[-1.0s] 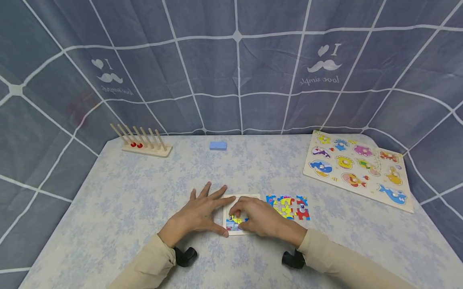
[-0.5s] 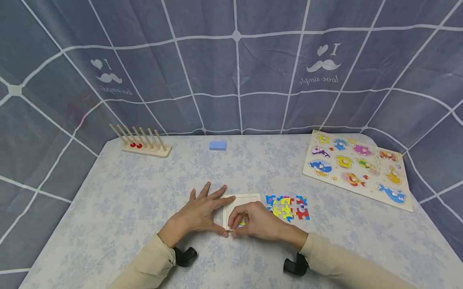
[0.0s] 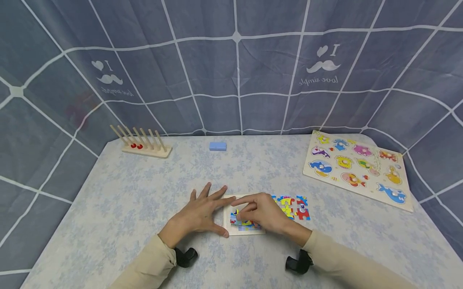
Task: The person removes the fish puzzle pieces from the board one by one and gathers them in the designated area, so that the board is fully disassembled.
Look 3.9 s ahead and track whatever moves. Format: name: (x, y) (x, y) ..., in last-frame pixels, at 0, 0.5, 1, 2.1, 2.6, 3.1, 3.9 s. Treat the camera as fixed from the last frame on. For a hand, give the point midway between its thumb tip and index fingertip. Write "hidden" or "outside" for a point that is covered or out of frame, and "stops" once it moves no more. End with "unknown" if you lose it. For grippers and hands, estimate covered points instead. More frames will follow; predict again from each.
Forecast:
blue jigsaw corner piece with small red fish: (236, 218) (265, 227) (276, 231) stops
right hand: (233, 213) (261, 221) (272, 226) (262, 219) (246, 225) stops

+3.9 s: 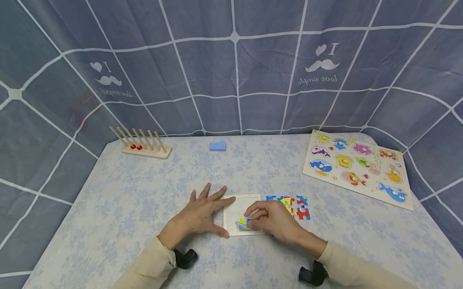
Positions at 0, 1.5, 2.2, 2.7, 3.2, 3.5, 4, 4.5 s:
yellow and blue jigsaw piece: (243, 224) (291, 228) (293, 232) stops
red and blue jigsaw corner piece: (255, 223) (255, 223) (255, 223) (255, 223) (255, 223) (255, 225) (257, 222) (292, 225)
right hand: (244, 223) (291, 226) (283, 222) (252, 219) (253, 219) (253, 226) (254, 219) (287, 217)

